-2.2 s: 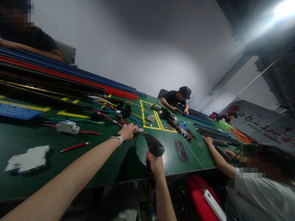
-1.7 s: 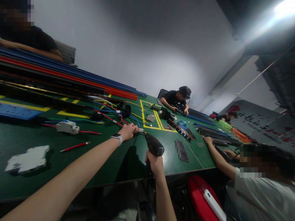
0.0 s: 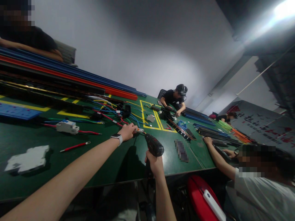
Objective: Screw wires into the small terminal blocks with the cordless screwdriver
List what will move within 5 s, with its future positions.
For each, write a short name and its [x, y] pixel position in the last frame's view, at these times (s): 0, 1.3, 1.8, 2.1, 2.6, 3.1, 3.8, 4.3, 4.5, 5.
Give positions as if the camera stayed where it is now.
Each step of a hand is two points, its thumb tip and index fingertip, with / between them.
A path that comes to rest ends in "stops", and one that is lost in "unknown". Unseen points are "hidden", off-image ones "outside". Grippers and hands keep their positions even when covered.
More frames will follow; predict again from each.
black cordless screwdriver: [154, 148] [154, 148] [154, 148] [154, 148] [154, 148] [155, 148] [162, 142] [160, 141] [161, 142] [163, 143]
right hand: [148, 151]/[147, 153] [147, 152]/[147, 153] [147, 151]/[147, 153] [147, 152]/[147, 154] [148, 152]/[147, 153] [148, 151]/[148, 152] [157, 141]/[159, 136] [162, 146]/[159, 133] [164, 141]/[161, 132] [146, 134]/[144, 132]

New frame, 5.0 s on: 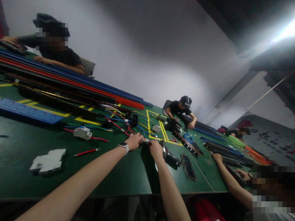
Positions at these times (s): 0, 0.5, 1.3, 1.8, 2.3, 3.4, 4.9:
small grey terminal block: [146, 141] [144, 140] [144, 139] [144, 139] [143, 138] [144, 138] [112, 121]
left hand: [140, 142]/[143, 140] [139, 141]/[142, 138] [141, 142]/[143, 138] [140, 142]/[143, 139] [140, 141]/[143, 133] [95, 120]/[103, 116] unknown
right hand: [152, 145]/[150, 143] [145, 143]/[148, 136] [145, 141]/[149, 140] [144, 141]/[149, 135] [141, 141]/[148, 136] [141, 139]/[147, 138] [107, 122]/[116, 121]

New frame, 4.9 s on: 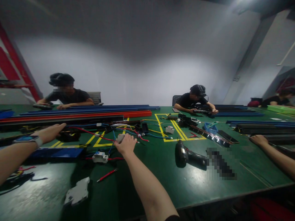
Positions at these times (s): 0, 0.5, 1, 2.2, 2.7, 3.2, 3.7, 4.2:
small grey terminal block: [121, 139] [115, 140] [116, 141] stops
small grey terminal block: [170, 130] [170, 130] [170, 130] [168, 130] [160, 140] [159, 140] [158, 143] [157, 145]
red wire: [142, 138] [142, 138] [142, 138] [151, 142] [151, 140] [151, 140] [151, 143] hidden
right hand: [115, 141]/[125, 137] [109, 142]/[120, 138] [111, 141]/[122, 137] [170, 130]/[170, 128] [164, 142]/[162, 137] [163, 143]/[161, 139] [163, 145]/[159, 141] [162, 146]/[158, 143]

